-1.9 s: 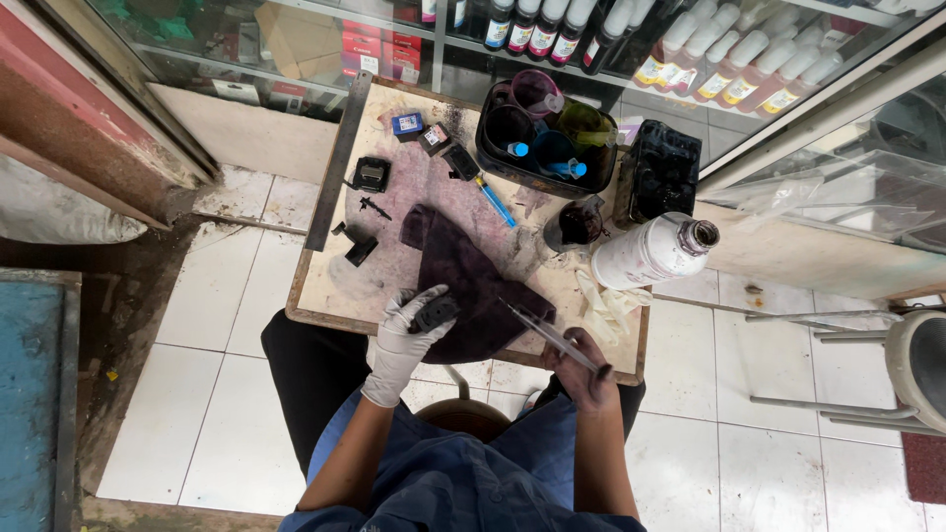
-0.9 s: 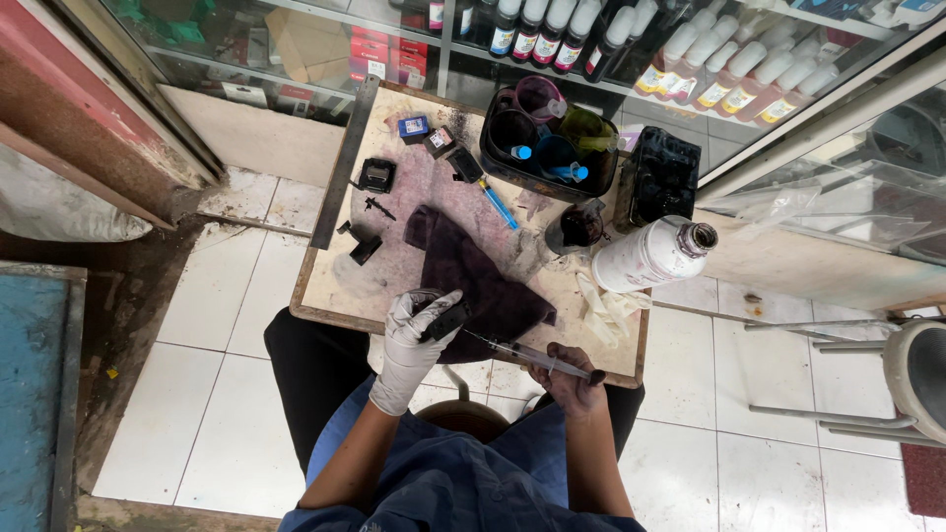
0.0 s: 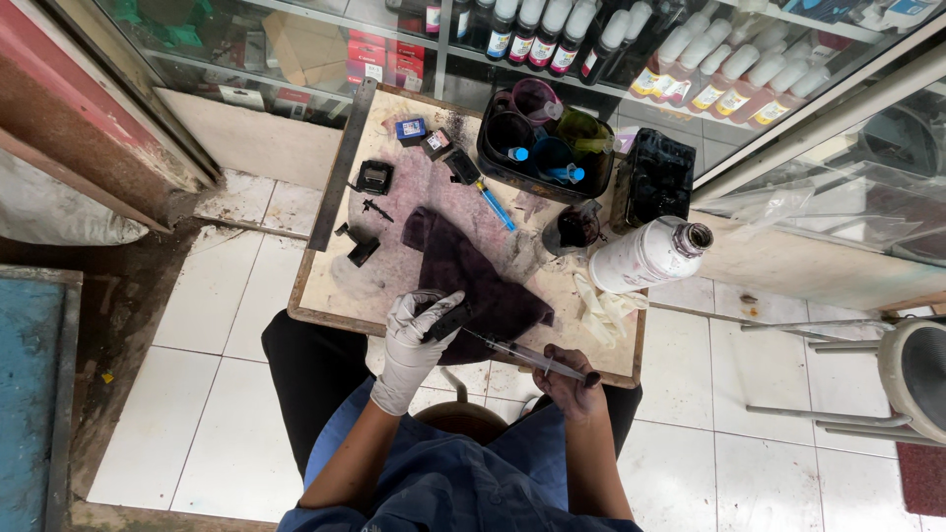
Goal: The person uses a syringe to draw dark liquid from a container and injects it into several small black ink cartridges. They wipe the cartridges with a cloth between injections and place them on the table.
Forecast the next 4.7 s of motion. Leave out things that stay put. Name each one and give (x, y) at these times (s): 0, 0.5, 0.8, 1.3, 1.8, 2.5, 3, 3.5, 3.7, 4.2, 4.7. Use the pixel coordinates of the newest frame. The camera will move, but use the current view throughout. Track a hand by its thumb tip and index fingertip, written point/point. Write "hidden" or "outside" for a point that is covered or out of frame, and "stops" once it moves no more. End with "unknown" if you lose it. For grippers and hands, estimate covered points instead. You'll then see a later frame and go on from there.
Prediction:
left hand: (449, 308)/(441, 297) (451, 308)/(442, 297) (451, 310)/(441, 297) (453, 310)/(443, 297) (454, 311)/(442, 296) (456, 315)/(444, 298) (460, 315)/(446, 297) stops

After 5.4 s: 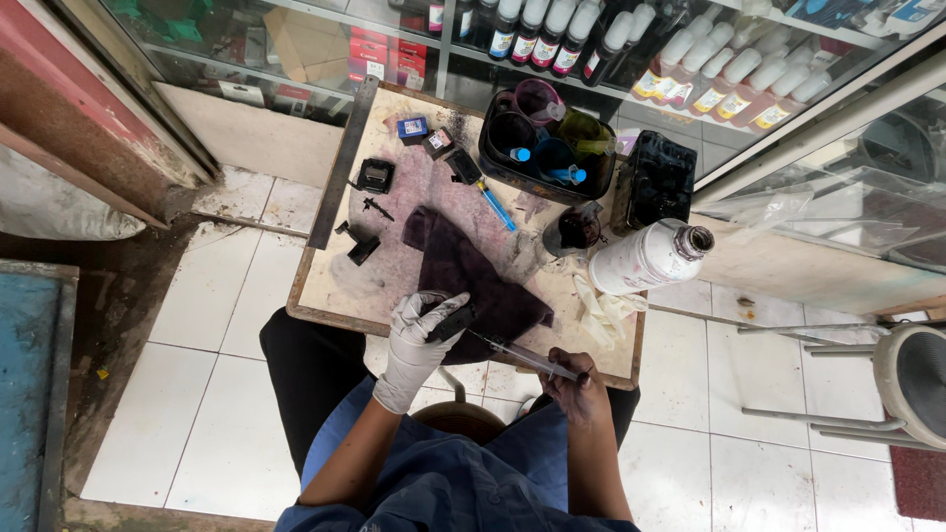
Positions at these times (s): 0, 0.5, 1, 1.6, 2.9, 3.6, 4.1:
clear syringe with needle: (542, 361) (542, 361) (542, 360) (537, 362) (528, 239) stops
small black ink cartridge: (451, 324) (451, 324) (451, 323) (450, 324) (416, 306) (453, 313) (428, 264)
dark purple cloth: (471, 288) (471, 288) (471, 288) (471, 288) (471, 288) (444, 275) (459, 290)
left hand: (466, 319)/(450, 296) (467, 320)/(451, 295) (469, 322)/(453, 295) (469, 324)/(453, 296) (437, 312)/(423, 287) (468, 319)/(460, 296) (449, 269)/(437, 241)
right hand: (587, 376)/(567, 361) (587, 377)/(564, 361) (587, 376)/(565, 360) (578, 373)/(568, 363) (534, 309)/(545, 299) (466, 298)/(474, 294) (510, 300)/(524, 297)

